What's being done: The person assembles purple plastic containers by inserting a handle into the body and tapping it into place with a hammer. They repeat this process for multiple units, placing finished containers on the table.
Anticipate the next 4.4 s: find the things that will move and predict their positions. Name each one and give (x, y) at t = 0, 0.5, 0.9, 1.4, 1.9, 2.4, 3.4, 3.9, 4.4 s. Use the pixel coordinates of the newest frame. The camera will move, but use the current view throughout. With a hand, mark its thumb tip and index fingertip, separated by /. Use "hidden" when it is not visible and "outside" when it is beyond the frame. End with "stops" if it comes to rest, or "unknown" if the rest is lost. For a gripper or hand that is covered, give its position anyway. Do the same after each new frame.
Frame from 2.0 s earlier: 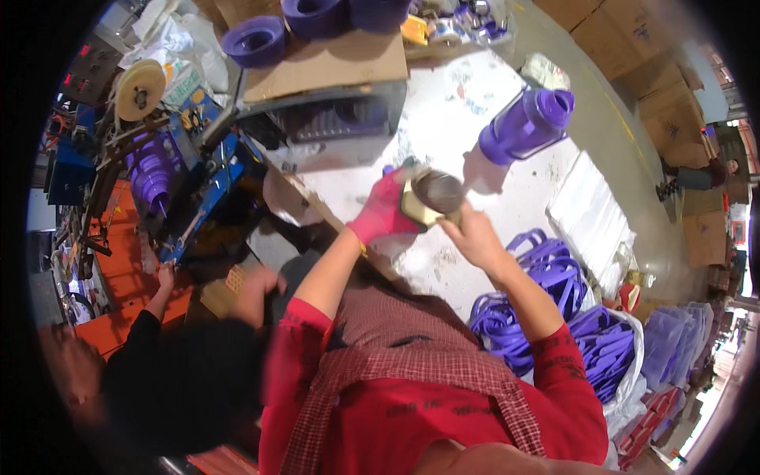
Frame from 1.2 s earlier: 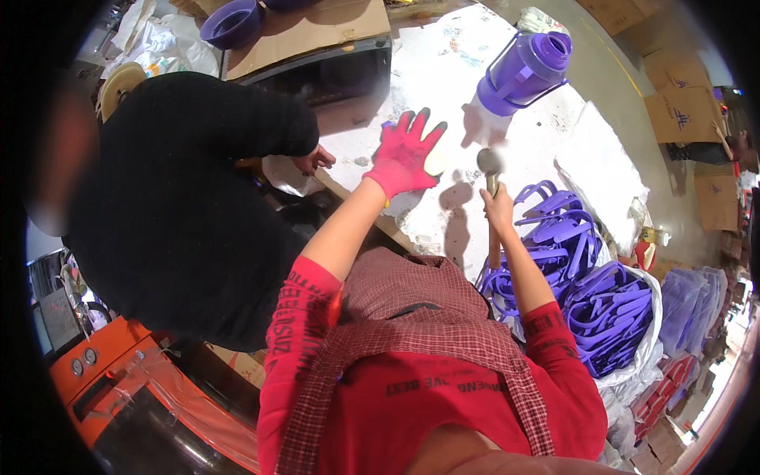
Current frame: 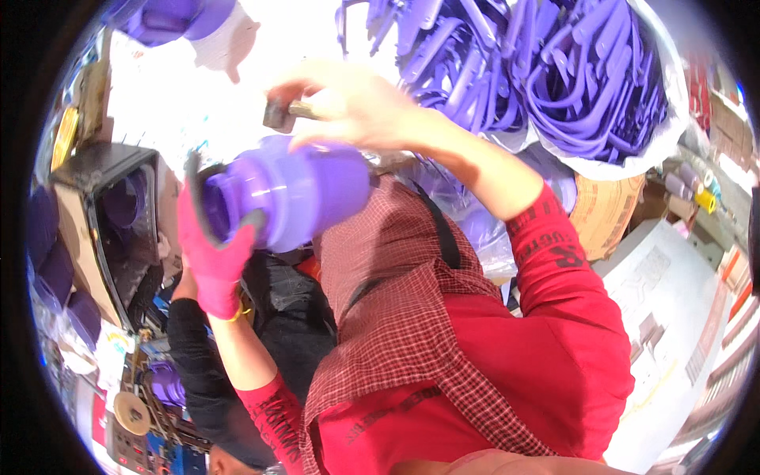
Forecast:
purple jug body with side grip: (297, 192) (248, 199) (249, 197) (277, 189) (282, 188) (243, 245) (285, 289) (274, 235) (277, 220)
purple cylindrical base section: hidden hidden hidden hidden hidden hidden hidden (395, 68) (270, 101)
left hand: (246, 214)/(189, 164) (181, 235)/(175, 215) (193, 235)/(183, 218) (257, 258)/(228, 240) (257, 267)/(219, 245) (260, 314)/(234, 315) (308, 347)/(306, 324) (264, 313)/(245, 290) (274, 294)/(250, 277)
right hand: (305, 149)/(296, 94) (433, 223)/(433, 211) (418, 202)/(415, 195) (420, 180)/(421, 177) (436, 205)/(437, 200) (415, 192)/(415, 181) (198, 343)/(173, 327) (472, 68)/(460, 34) (354, 125)/(371, 88)

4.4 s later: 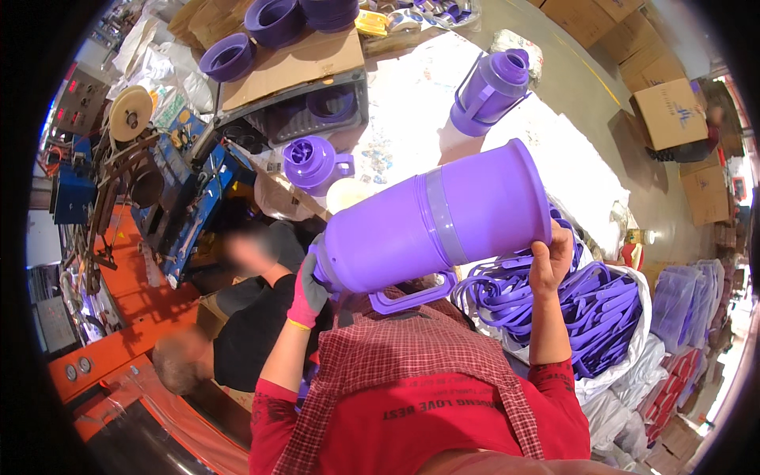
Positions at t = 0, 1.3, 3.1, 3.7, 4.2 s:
purple jug body with side grip: (380, 243) (378, 240) (408, 260) (405, 271) (397, 270)
purple cylindrical base section: (489, 204) (493, 253) (446, 246) (449, 244) hidden
purple U-shaped handle: hidden hidden (511, 202) (501, 146) (427, 203)
left hand: (322, 267)/(320, 240) (296, 217)/(305, 198) (410, 295)/(424, 277) (375, 206)/(382, 202) (383, 228)/(385, 216)
right hand: (536, 242)/(542, 239) (553, 214)/(535, 182) (492, 207)/(500, 213) (508, 230)/(505, 218) (437, 241)/(429, 234)

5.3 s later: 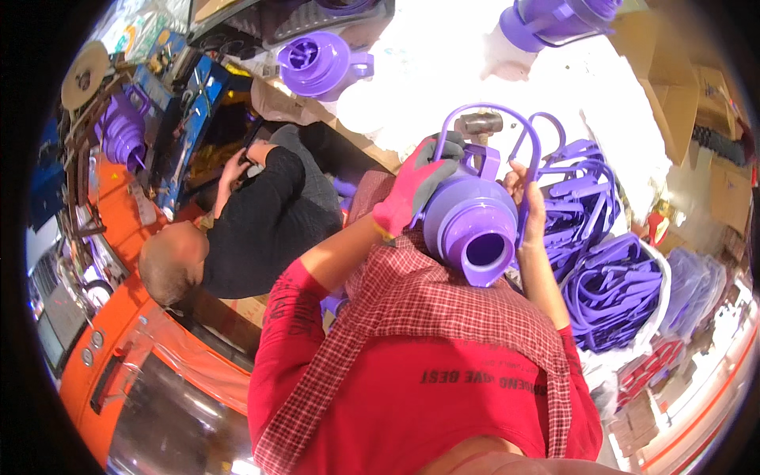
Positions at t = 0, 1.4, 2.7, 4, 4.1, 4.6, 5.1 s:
purple jug body with side grip: (470, 220) (495, 45) (508, 36) stops
purple cylindrical base section: hidden (459, 72) (467, 57) stops
purple U-shaped handle: (489, 107) (476, 3) (461, 1) stops
purple jug body with side grip: (318, 65) (318, 65) (328, 136) (327, 141) (336, 115) (345, 107) (351, 107)
dark metal pipe: hidden hidden hidden (374, 30) (408, 43) (367, 85) (398, 72)
left hand: (450, 172)/(457, 148) (312, 109)/(282, 88) (347, 149)/(300, 132) (357, 153)/(305, 135) (370, 125)/(318, 106) (384, 112)/(334, 93) (381, 113)/(336, 92)
right hand: (534, 185)/(509, 168) (503, 56)/(542, 25) (397, 110)/(390, 70) outside outside (330, 76)/(346, 73) (385, 40)/(395, 48)

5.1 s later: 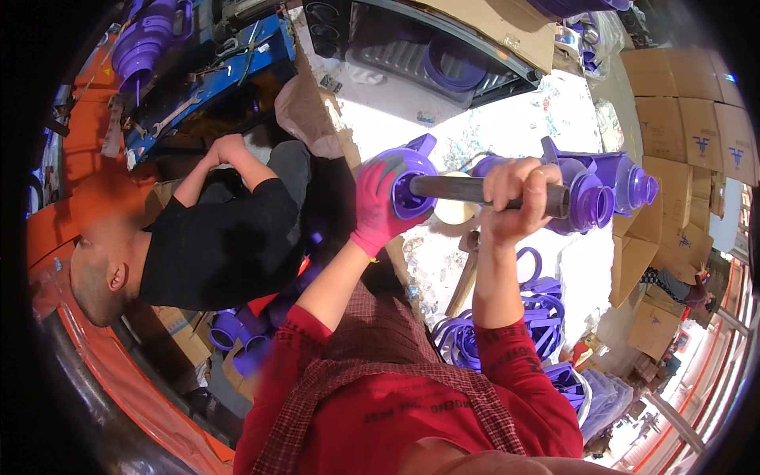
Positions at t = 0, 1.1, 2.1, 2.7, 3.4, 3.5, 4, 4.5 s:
purple jug body with side grip: (404, 184) (405, 184) hidden (367, 213) (392, 192) (386, 198) (395, 237) (414, 238)
dark metal pipe: (487, 192) (470, 165) (419, 127) stops
bunch of small clear rings: hidden hidden hidden (286, 106) (431, 149) (427, 147) (439, 150) (439, 150)
small clear ring: hidden hidden hidden hidden hidden hidden (489, 237) (438, 268)
left hand: (426, 205)/(405, 163) (422, 210)/(400, 168) (389, 267)/(385, 236) (412, 265)/(415, 238) (403, 217)/(375, 166) (399, 224)/(368, 173) (418, 265)/(403, 221) (444, 279)/(441, 236)
right hand: (522, 179)/(519, 187) (468, 176)/(462, 161) (318, 118)/(324, 109) (305, 118)/(304, 116) (454, 155)/(445, 140) (454, 149)/(449, 138) (482, 259)/(479, 231) (440, 287)/(434, 272)

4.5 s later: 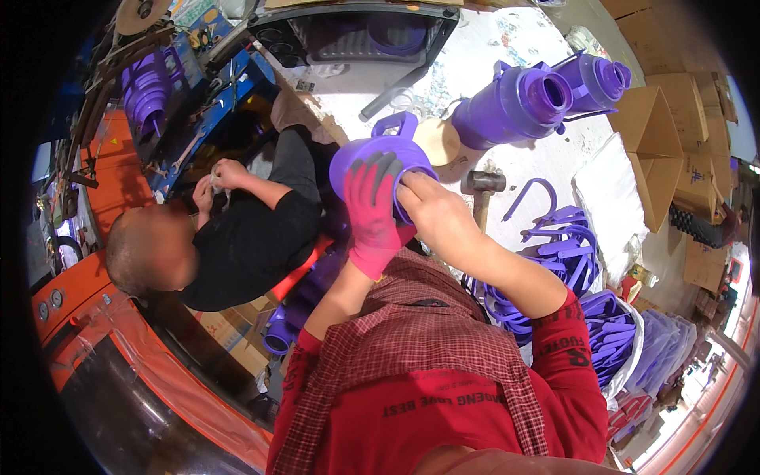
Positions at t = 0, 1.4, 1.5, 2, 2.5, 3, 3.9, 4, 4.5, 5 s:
cream cylindrical block: (436, 142) (436, 142) (436, 142) (436, 142) (436, 142) (436, 142) (436, 142) (436, 142) (444, 165) (439, 181)
purple jug body with side grip: (382, 172) (393, 174) (392, 173) (393, 175) (393, 175) (388, 175) (386, 175) (387, 173) (399, 178) (414, 175)
translucent purple collar ring: hidden (399, 38) (398, 36) (397, 124) (394, 167) (391, 168) (387, 172) (388, 171) (399, 179) (412, 177)
left hand: (421, 203)/(398, 160) (408, 202)/(379, 164) (405, 203)/(378, 164) (376, 219)/(330, 164) (383, 210)/(366, 151) (368, 206)/(373, 149) (360, 208)/(370, 156) (365, 206)/(372, 155) (388, 213)/(370, 166) (410, 216)/(385, 166)
right hand: (416, 209)/(403, 193) (402, 50)/(402, 46) (401, 47)/(400, 42) (448, 114)/(443, 117) (412, 199)/(428, 165) (397, 210)/(422, 169) (396, 213)/(417, 172) (405, 208)/(422, 167) (450, 187)/(462, 146) (451, 214)/(440, 158)

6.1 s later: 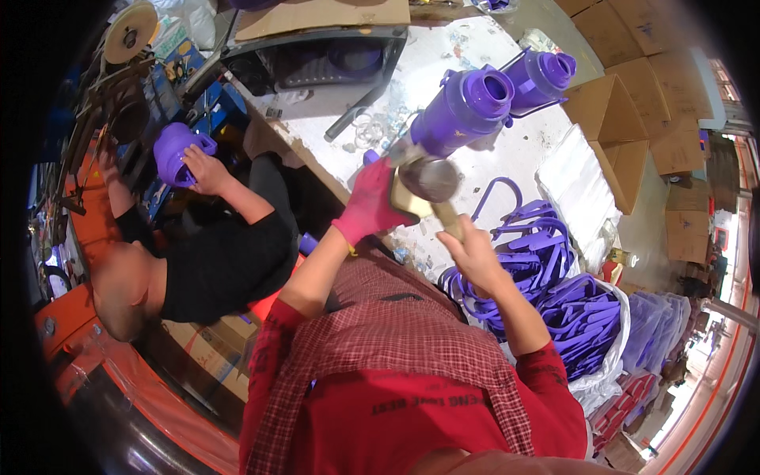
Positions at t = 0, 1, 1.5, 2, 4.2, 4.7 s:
wooden-handled hammer: (442, 204) (460, 220) (465, 224) stops
cream cylindrical block: (410, 194) (299, 147) (298, 145) hidden (337, 167) (337, 167)
purple jug body with side grip: (373, 160) (373, 160) (373, 160) (373, 160) (411, 217) (393, 211)
translucent purple collar ring: hidden (396, 194) (396, 194) (396, 194) (365, 213) (348, 220)
purple cylindrical base section: hidden hidden hidden hidden (523, 203) (535, 193)
left hand: (412, 223)/(395, 156) (313, 167)/(277, 122) (309, 162)/(303, 133) (335, 140)/(346, 117) (355, 211)/(358, 201) (326, 222)/(341, 215)
right hand: (440, 234)/(454, 225) (449, 249)/(462, 238) (387, 333)/(386, 331) (435, 366)/(436, 367) (500, 226)/(532, 203) (524, 211)/(529, 209)

